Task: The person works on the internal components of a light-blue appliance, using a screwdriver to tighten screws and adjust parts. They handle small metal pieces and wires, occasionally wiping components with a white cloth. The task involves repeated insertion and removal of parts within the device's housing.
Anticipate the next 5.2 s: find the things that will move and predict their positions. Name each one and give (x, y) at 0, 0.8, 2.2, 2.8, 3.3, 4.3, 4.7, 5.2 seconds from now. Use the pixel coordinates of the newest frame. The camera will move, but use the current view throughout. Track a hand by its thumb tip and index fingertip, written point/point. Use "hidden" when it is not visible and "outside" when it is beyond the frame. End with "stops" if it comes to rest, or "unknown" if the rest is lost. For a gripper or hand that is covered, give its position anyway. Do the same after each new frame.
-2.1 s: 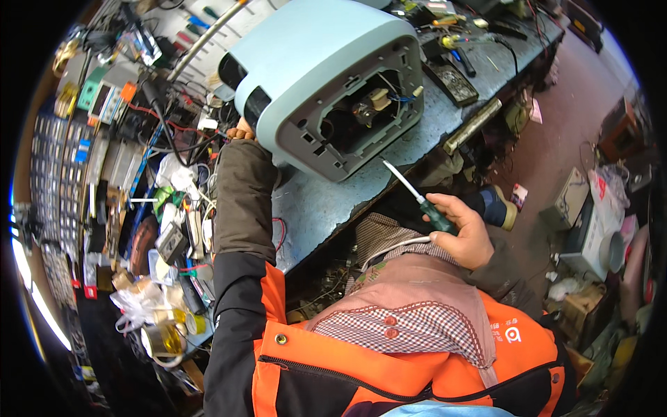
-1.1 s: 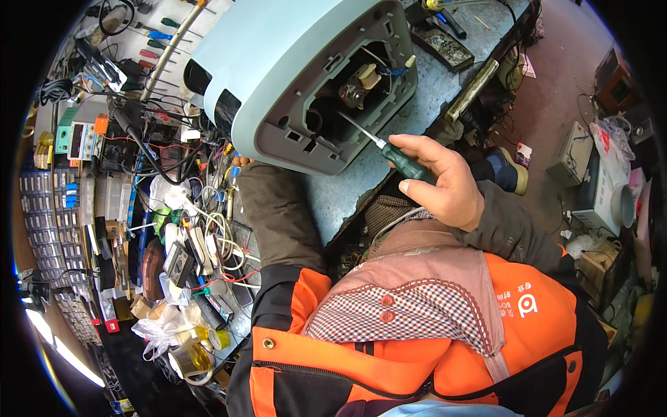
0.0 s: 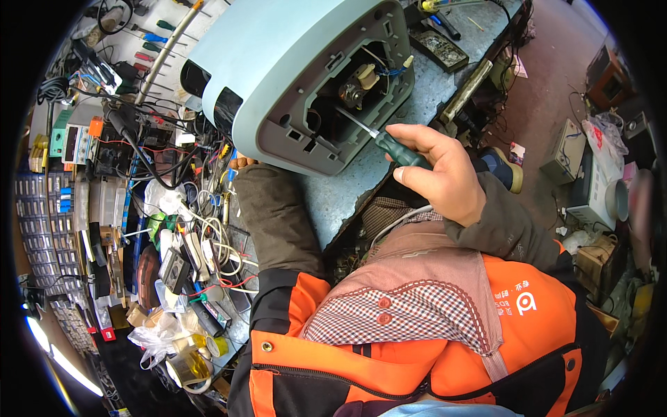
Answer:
light-blue appliance housing: (302, 78) (306, 81) (313, 79) (312, 80) (308, 75) (295, 66) (274, 54) (270, 52)
green-handled screwdriver: (377, 136) (423, 151) (428, 137) (426, 134) (412, 122) (417, 37) (395, 9) (404, 26)
left hand: (216, 124)/(240, 106) (221, 113)/(244, 96) (195, 104)/(225, 83) (203, 101)/(231, 77) (194, 103)/(218, 85) (270, 88)/(191, 98) (230, 62)/(171, 74) (221, 56)/(171, 65)
right hand: (400, 172)/(387, 130) (446, 192)/(433, 149) (455, 186)/(439, 135) (453, 156)/(429, 132) (441, 161)/(423, 121) (402, 65)/(404, 55) (383, 47)/(383, 34) (395, 62)/(392, 49)

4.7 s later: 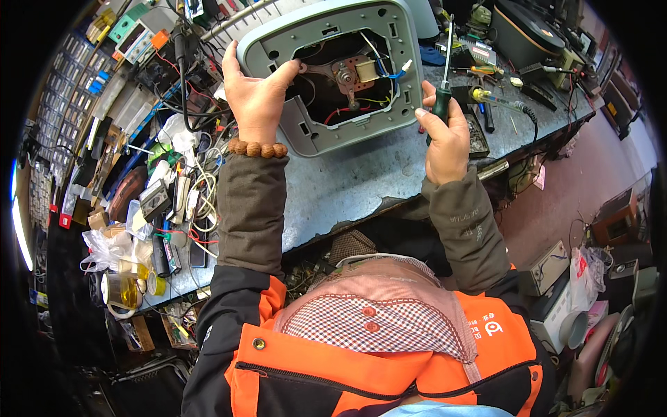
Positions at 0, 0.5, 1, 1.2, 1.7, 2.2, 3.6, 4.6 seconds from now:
light-blue appliance housing: (331, 73) (330, 69) (331, 70) (331, 71) (344, 94) (345, 103) (354, 103) (352, 101)
green-handled screwdriver: (445, 85) (446, 102) (443, 113) (442, 115) (425, 183) (416, 196) (410, 192) (401, 190)
left hand: (295, 62)/(245, 42) (291, 52)/(248, 33) (293, 54)/(245, 35) (292, 58)/(243, 39) (317, 114)/(251, 84) (346, 172)/(322, 154) (381, 140)/(368, 127) (381, 142)/(365, 128)
right hand: (419, 112)/(425, 101) (423, 128)/(426, 116) (422, 140)/(426, 129) (423, 142)/(424, 131) (427, 215)/(426, 182) (421, 229)/(425, 191) (414, 225)/(420, 192) (411, 231)/(405, 194)

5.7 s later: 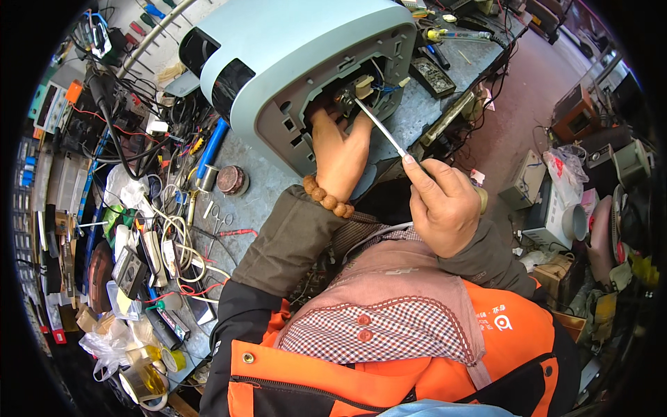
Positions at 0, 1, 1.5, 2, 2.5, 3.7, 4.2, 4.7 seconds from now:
green-handled screwdriver: (402, 153) (405, 153) (406, 146) (392, 137) (409, 144) (410, 84) (388, 87) hidden
left hand: (363, 110)/(340, 98) (360, 106)/(342, 95) (358, 111)/(339, 99) (363, 117)/(338, 105) (361, 115)/(338, 95) (343, 128)/(318, 106) (343, 115)/(322, 106) (339, 108)/(342, 115)
right hand: (425, 188)/(408, 158) (426, 186)/(409, 149) (430, 173)/(406, 146) (427, 182)/(402, 140) (419, 169)/(406, 140) (411, 100)/(413, 81) (391, 94)/(385, 80) (391, 92)/(384, 78)

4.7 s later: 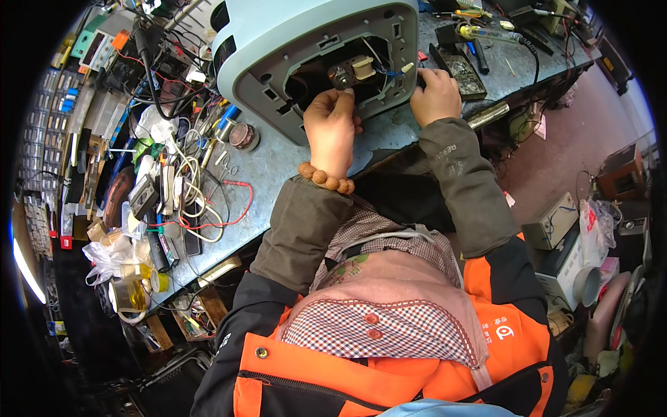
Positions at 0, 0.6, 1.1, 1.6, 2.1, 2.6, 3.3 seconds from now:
light-blue appliance housing: (318, 60) (318, 60) (323, 44) (278, 42) (288, 26) (330, 51) (345, 72)
left hand: (348, 89)/(352, 97) (341, 125)/(322, 116) (310, 105)/(248, 95) (209, 68)/(181, 48) (201, 25)/(200, 2) (231, 16)/outside (228, 12)/outside
right hand: (420, 85)/(416, 70) (418, 84)/(419, 72) (417, 85)/(414, 68) (391, 107)/(390, 67) (406, 4)/(393, 10) (444, 74)/(442, 59) (412, 172)/(431, 135)

